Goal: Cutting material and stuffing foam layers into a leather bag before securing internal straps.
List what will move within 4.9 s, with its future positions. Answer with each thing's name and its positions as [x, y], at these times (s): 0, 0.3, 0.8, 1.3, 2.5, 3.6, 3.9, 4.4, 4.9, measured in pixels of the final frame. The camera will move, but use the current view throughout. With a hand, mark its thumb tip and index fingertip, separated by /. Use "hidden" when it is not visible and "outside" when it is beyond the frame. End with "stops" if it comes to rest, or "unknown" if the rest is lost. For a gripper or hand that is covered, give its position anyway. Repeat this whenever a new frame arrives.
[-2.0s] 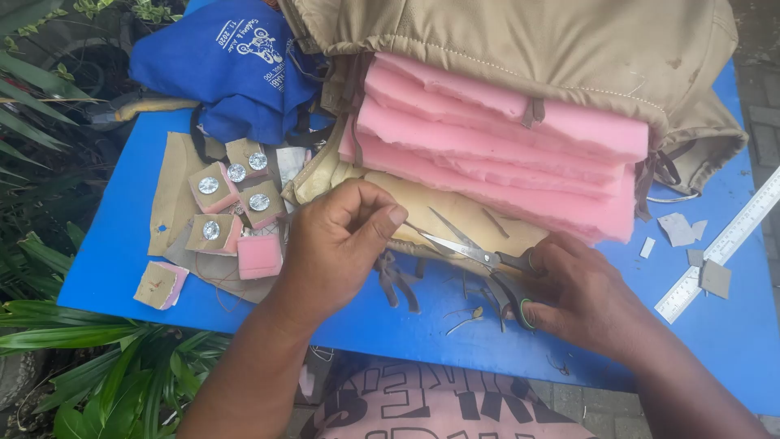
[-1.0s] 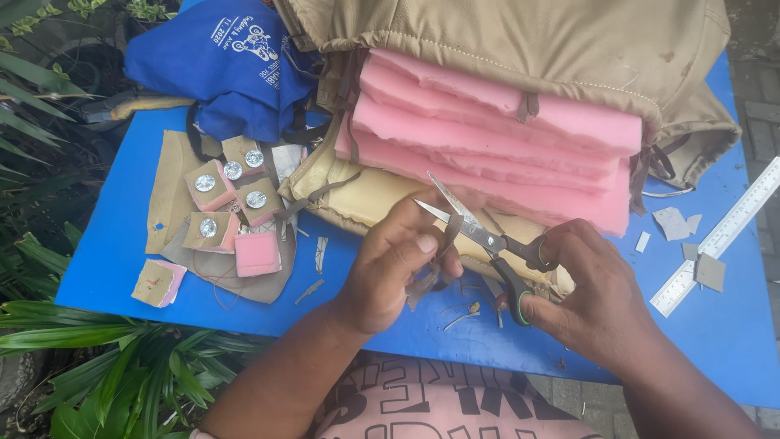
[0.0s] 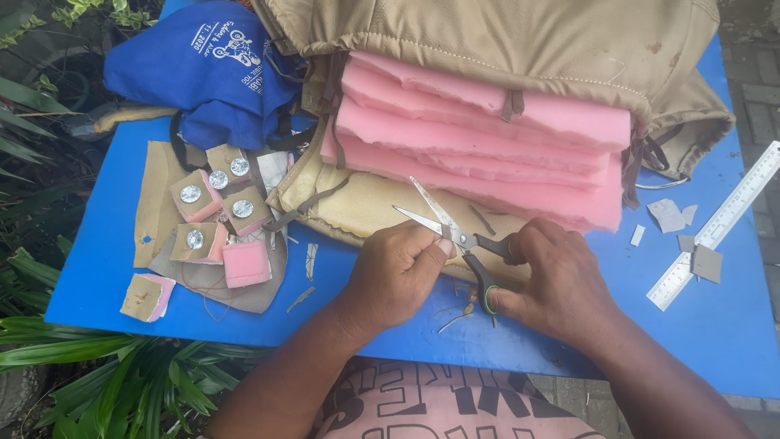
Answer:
green-handled scissors: [464, 241] [461, 246] [485, 214] [476, 217] [441, 309] stops
beige leather bag: [506, 49] [506, 49] [506, 49] [506, 49] [503, 43] [518, 24] [523, 22] [520, 23] [522, 29]
brown strap offcut: [446, 232] [447, 242] [419, 236] [289, 101] hidden hidden hidden hidden hidden
short brown tie strap: [483, 219] [483, 219] [483, 219] [483, 219] [457, 172] [524, 93] [515, 94] [505, 96] [523, 98]
left hand: [438, 232]/[431, 267] [438, 241]/[431, 274] [403, 202]/[424, 185] outside/[232, 24] [453, 180]/[456, 181] [519, 99]/[514, 104] [510, 84]/[494, 94] [493, 94]/[486, 106] [508, 98]/[506, 100]
right hand: [473, 294]/[513, 262] [472, 302]/[502, 269] [489, 273]/[528, 254] [493, 269]/[522, 251] [537, 152]/[538, 144] [538, 79]/[552, 67] [511, 106]/[523, 100] [540, 100]/[527, 106] [543, 112]/[555, 79]

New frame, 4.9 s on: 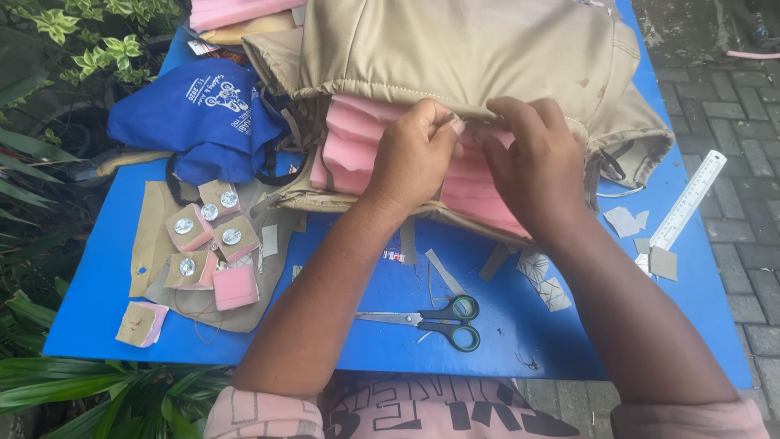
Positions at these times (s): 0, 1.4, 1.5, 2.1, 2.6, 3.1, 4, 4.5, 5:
beige leather bag: [463, 68] [477, 78] [467, 84] [456, 78] [467, 81] stops
short brown tie strap: [468, 124] [466, 132] [464, 142] [485, 142] [504, 142] [504, 144] [486, 150] [474, 171] [466, 153]
left hand: [459, 125]/[459, 127] [397, 57]/[427, 59] [359, 32]/[382, 19] [519, 173]/[568, 167] [479, 158]/[488, 151] [481, 152]/[485, 147] [476, 153]/[481, 162] [459, 167]/[486, 157] [451, 143]/[454, 153]
right hand: [491, 135]/[495, 107] [502, 160]/[512, 179] [502, 175]/[505, 188] [504, 180]/[513, 190] [491, 154]/[489, 154] [495, 150]/[490, 155] [490, 157]/[503, 133] [477, 177]/[477, 179] [469, 154]/[460, 146]

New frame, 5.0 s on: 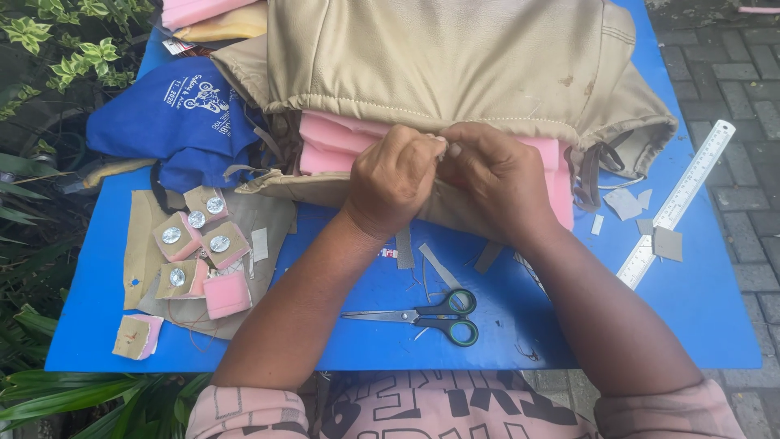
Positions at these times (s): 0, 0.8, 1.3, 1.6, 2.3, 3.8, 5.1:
stack of pink foam sheets: [341, 146] [438, 158] [448, 154] [449, 157] [436, 163] [430, 157] [430, 157]
long brown tie strap: hidden hidden [539, 216] [572, 169] [577, 189] [526, 192] [544, 188]
left hand: [431, 137]/[434, 147] [441, 195]/[413, 178] [423, 180]/[410, 168] [540, 234]/[544, 217] [529, 220]/[520, 215] [532, 187]/[539, 179] [529, 175]/[525, 195]
right hand: [453, 145]/[443, 137] [550, 154]/[543, 146] [555, 214]/[552, 205] [577, 190]/[580, 195] [588, 193]/[579, 187] [535, 193]/[537, 187] [548, 190]/[548, 193]

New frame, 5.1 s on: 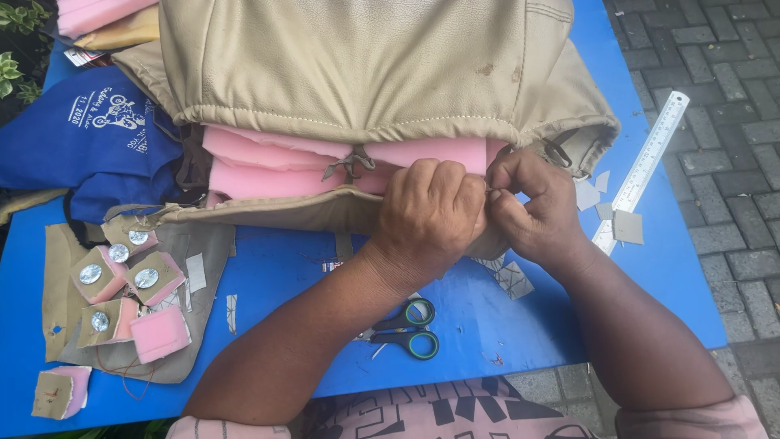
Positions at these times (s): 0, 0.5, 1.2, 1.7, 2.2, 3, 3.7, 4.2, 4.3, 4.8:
long brown tie strap: [490, 187] [483, 185] [485, 189] [487, 199] [500, 207] [473, 209] [469, 208] [517, 236] [542, 236] [514, 250]
left hand: [469, 176]/[466, 200] [462, 175]/[463, 197] [454, 189]/[467, 204] [452, 190]/[464, 201] [461, 196]/[461, 193] [450, 219]/[475, 203] [350, 260]/[389, 223] [469, 239]/[488, 209] [488, 262]/[485, 228] [493, 237]/[479, 254]
right hand: [497, 187]/[497, 189] [476, 184]/[472, 177] [480, 193]/[478, 157] [497, 186]/[496, 173] [537, 203]/[548, 193] [486, 194]/[485, 201] [493, 195]/[491, 185] [498, 221]/[500, 208] [512, 211]/[511, 211] [500, 272]/[499, 266]

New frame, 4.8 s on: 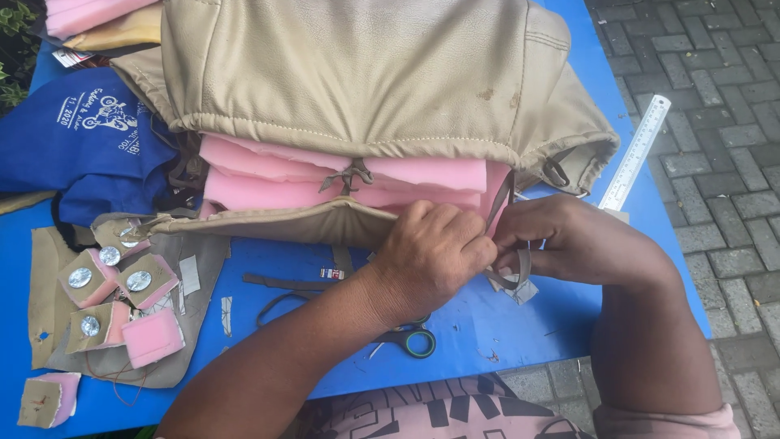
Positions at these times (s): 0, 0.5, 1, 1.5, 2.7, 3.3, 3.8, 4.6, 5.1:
long brown tie strap: [509, 250] [506, 235] [512, 223] [537, 274] [488, 248] [492, 260] [487, 250] [472, 247] [463, 265]
left hand: [489, 238]/[475, 255] [474, 229]/[476, 207] [497, 273]/[514, 233] [509, 241]/[529, 223] [463, 234]/[479, 231] [472, 252]/[488, 241] [477, 242]/[480, 250] [460, 214]/[464, 220] [468, 241]/[471, 226]
right hand: [496, 272]/[495, 266] [533, 260]/[516, 254] [510, 204]/[503, 201] [503, 255]/[511, 259] [497, 233]/[495, 217] [504, 241]/[491, 245] [487, 223]/[490, 220] [477, 218]/[474, 217] [473, 224]/[466, 223]

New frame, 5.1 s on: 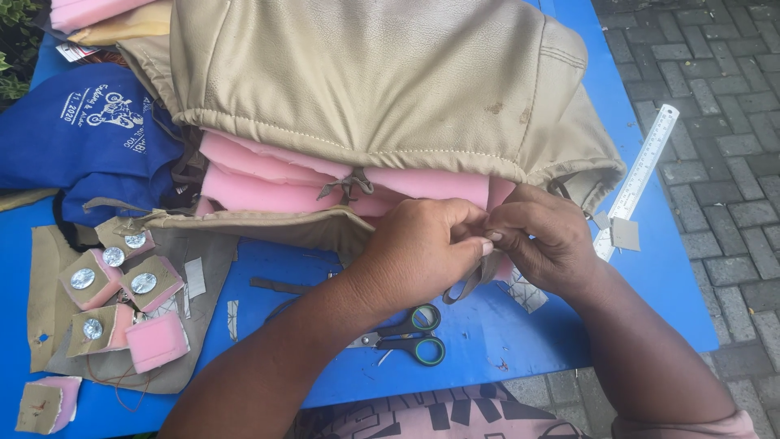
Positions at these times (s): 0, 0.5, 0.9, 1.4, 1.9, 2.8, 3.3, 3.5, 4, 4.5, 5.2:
long brown tie strap: [478, 268] [465, 279] [464, 280] [494, 225] [528, 257] [493, 236] [493, 235] [493, 234] [499, 228] [489, 234] [462, 261]
left hand: [483, 244]/[486, 229] [477, 248]/[481, 238] [478, 247]/[480, 244] [468, 239]/[474, 245] [463, 227]/[467, 224] [462, 232]/[475, 233] [467, 223]/[472, 242] [474, 223]/[475, 239] [466, 221]/[471, 249] [468, 227]/[477, 222] [472, 216]/[456, 227]
right hand: [489, 227]/[482, 225] [485, 233]/[481, 232] [485, 232]/[479, 236] [475, 268]/[459, 274] [658, 300]/[650, 318] [507, 234]/[495, 218] [495, 226]/[477, 214] [511, 232]/[484, 221] [490, 240]/[492, 235] [496, 221]/[496, 220] [431, 373]/[414, 363]

